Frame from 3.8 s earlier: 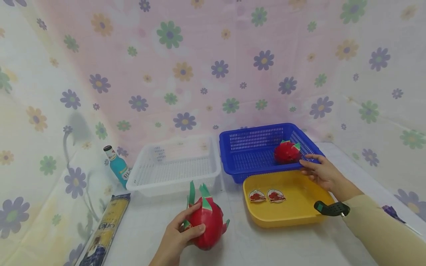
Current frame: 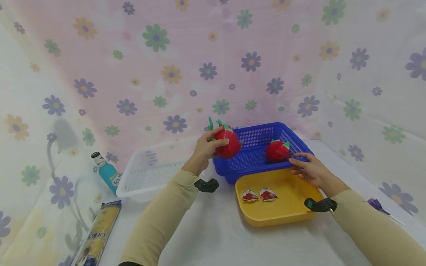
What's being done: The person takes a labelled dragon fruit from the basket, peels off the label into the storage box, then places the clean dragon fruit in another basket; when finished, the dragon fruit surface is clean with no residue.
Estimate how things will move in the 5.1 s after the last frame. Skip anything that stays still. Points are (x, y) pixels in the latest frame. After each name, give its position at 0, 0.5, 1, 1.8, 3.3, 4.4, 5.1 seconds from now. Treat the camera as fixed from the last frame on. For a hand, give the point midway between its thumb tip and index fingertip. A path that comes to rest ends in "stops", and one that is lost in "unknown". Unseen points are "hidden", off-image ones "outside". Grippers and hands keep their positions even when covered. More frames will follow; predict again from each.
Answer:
red dragon fruit with green tips: (227, 143) (231, 136) (233, 136) (236, 146) (255, 157) stops
left hand: (229, 134) (237, 127) (239, 127) (241, 137) (241, 143) (217, 168) (182, 193)

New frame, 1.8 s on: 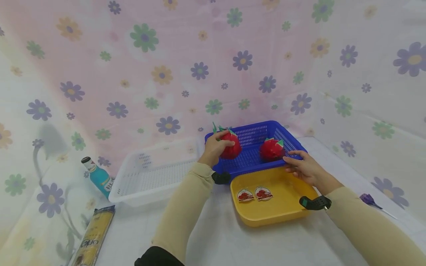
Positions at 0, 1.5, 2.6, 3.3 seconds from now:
red dragon fruit with green tips: (230, 146) (249, 157) stops
left hand: (235, 137) (234, 143) (211, 169) (176, 196)

